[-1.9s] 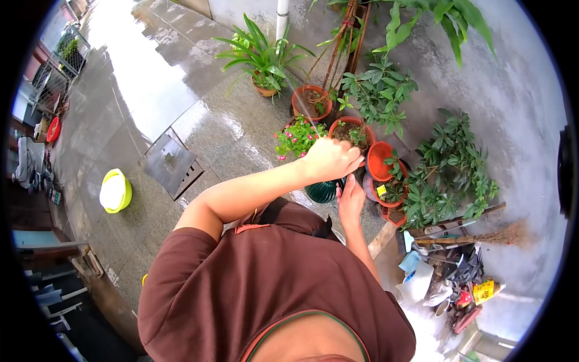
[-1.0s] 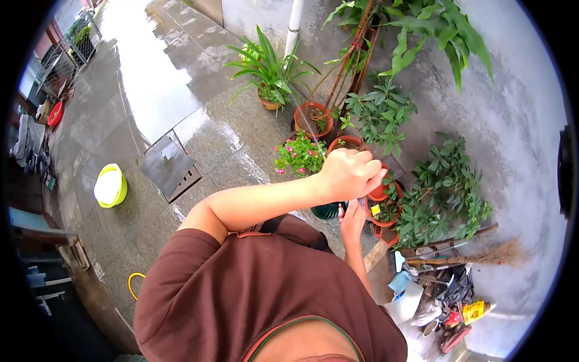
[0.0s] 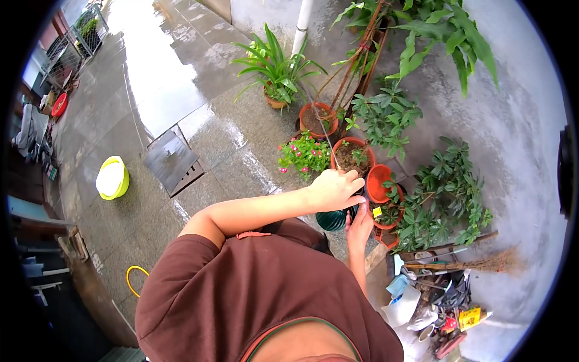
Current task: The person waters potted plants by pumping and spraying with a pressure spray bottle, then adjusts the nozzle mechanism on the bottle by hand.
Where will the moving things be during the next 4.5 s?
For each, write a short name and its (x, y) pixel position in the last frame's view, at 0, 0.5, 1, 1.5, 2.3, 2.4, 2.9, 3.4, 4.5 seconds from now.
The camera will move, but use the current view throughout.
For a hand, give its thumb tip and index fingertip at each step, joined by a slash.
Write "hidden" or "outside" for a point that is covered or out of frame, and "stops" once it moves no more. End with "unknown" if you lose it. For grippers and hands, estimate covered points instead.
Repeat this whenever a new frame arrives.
dark green pressure spray bottle: (335, 214) (341, 223) (360, 213) (367, 236) (371, 284) (374, 291) (397, 302) (428, 303) (408, 349)
left hand: (360, 200)/(356, 185) (356, 208)/(356, 194) (387, 205)/(388, 189) (386, 226)/(390, 213) (396, 306)/(411, 298) (398, 315)/(414, 307) (423, 314)/(436, 307) (440, 315)/(452, 308) outside/(431, 361)
right hand: (364, 203)/(350, 206) (362, 212)/(351, 222) (387, 204)/(371, 212) (388, 226)/(375, 236) (393, 298)/(376, 293) (395, 305)/(379, 299) (419, 304)/(404, 302) (438, 306)/(425, 302) (418, 352)/(408, 345)

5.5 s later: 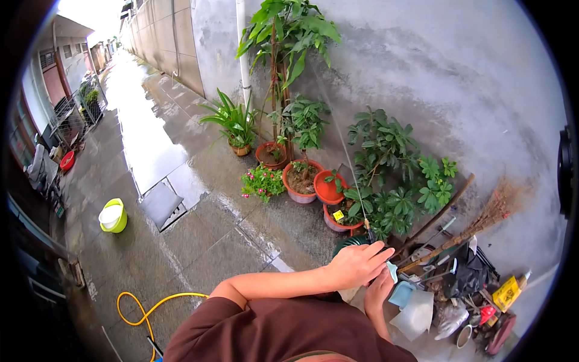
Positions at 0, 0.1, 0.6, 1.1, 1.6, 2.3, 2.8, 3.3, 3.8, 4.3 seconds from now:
dark green pressure spray bottle: (356, 253) (354, 250) (344, 249) (348, 248) (347, 242) (347, 272) (352, 271) (354, 271) (361, 270) (363, 267)
left hand: (382, 266)/(390, 250) (381, 265)/(389, 249) (373, 260)/(381, 242) (376, 262)/(384, 246) (378, 269)/(388, 254) (384, 239)/(372, 238) (395, 252)/(382, 248) (388, 251)/(376, 248) (388, 251)/(375, 249) (395, 243)/(381, 242)
right hand: (389, 266)/(371, 272) (387, 264)/(371, 269) (380, 257)/(364, 264) (382, 260)/(366, 265) (383, 266)/(369, 259) (369, 265)/(360, 277) (379, 263)/(366, 272) stops

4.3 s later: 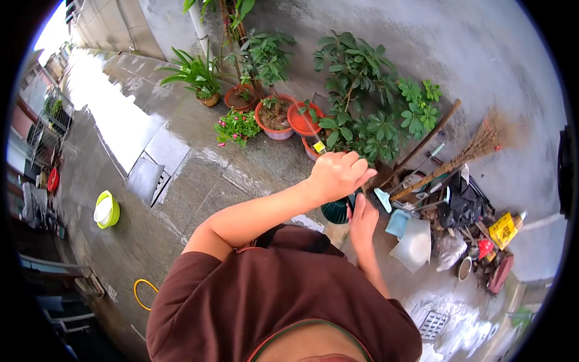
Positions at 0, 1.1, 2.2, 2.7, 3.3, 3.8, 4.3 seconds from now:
dark green pressure spray bottle: (339, 206) (354, 201) (354, 212) (339, 249) (332, 279) (355, 260) (357, 270)
left hand: (372, 176)/(354, 175) (395, 163)/(377, 164) (379, 187)/(370, 180) (339, 240)/(340, 225) (332, 271)/(334, 257) (366, 257)/(372, 241) (373, 273)/(382, 258)
right hand: (360, 195)/(350, 208) (365, 197)/(356, 207) (371, 195)/(362, 209) (353, 230)/(348, 239) (349, 255)/(344, 264) (382, 238)/(371, 248) (391, 250)/(377, 257)

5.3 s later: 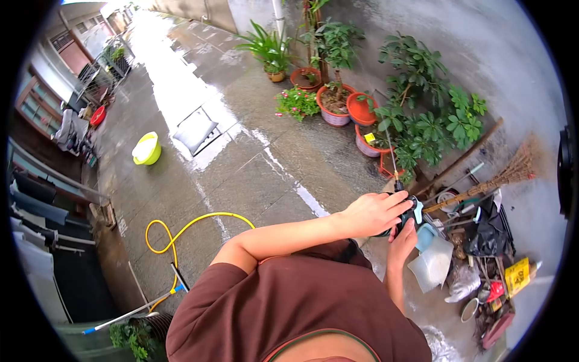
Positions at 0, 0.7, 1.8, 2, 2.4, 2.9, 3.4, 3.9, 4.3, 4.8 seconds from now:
dark green pressure spray bottle: (389, 222) (402, 205) (404, 212) (401, 213) (395, 215) (398, 205) (396, 209) (406, 223) (424, 225) (413, 241)
left hand: (396, 222)/(410, 203) (424, 193)/(427, 181) (426, 207)/(432, 196) (425, 205)/(431, 193) (416, 202)/(421, 189) (423, 199)/(427, 184) (421, 199)/(425, 187) (425, 217)/(437, 204) (433, 234)/(450, 222) (430, 237)/(440, 226)
right hand: (412, 218)/(395, 228) (425, 199)/(411, 209) (428, 210)/(412, 218) (425, 210)/(410, 219) (419, 207)/(405, 217) (424, 205)/(409, 210) (422, 206)/(408, 215) (431, 222)/(416, 229) (442, 242)/(425, 244) (435, 244)/(418, 251)

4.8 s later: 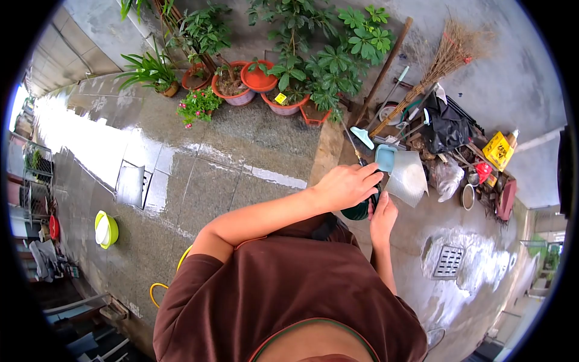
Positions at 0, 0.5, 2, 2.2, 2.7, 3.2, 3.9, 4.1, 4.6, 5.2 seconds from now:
dark green pressure spray bottle: (357, 202) (362, 213) (388, 197) (390, 194) (367, 216) (377, 206) (357, 212) (355, 204) (342, 190) (301, 189)
left hand: (372, 191)/(378, 175) (373, 199)/(378, 183) (386, 216)/(407, 190) (389, 218)/(410, 190) (375, 212)/(387, 187) (378, 214)/(396, 185) (373, 193)/(375, 180) (372, 190)/(370, 177) (359, 146)/(350, 146) (303, 139)/(291, 144)
right hand: (386, 191)/(371, 204) (386, 199)/(374, 214) (407, 206)/(390, 209) (411, 206)/(393, 208) (393, 203)/(379, 215) (400, 202)/(385, 209) (380, 197)/(370, 211) (378, 193)/(368, 205) (364, 177)/(359, 190) (323, 161)/(322, 175)

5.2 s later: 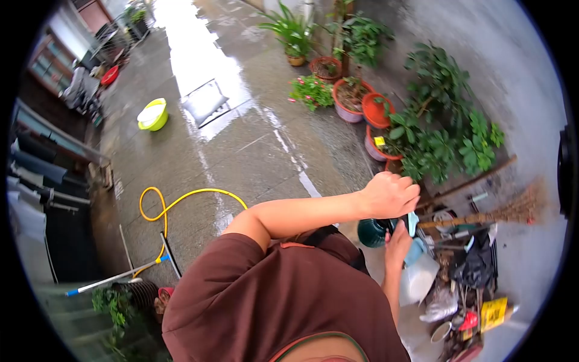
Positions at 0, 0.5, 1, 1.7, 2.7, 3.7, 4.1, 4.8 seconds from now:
dark green pressure spray bottle: (375, 229) (369, 233) (361, 233) (334, 210) (331, 83) (278, 43) (269, 35) (257, 20)
left hand: (414, 198)/(405, 194) (387, 209)/(380, 203) (377, 209)/(368, 205) (354, 186)/(348, 178) (331, 89)/(332, 82) (273, 46)/(278, 41) (254, 39)/(257, 35) (239, 18)/(242, 16)
right hand: (400, 221)/(389, 230) (389, 219)/(382, 227) (380, 220)/(372, 230) (357, 195)/(351, 206) (347, 72)/(340, 84) (293, 33)/(288, 44) (281, 22)/(277, 33) (266, 10)/(263, 18)

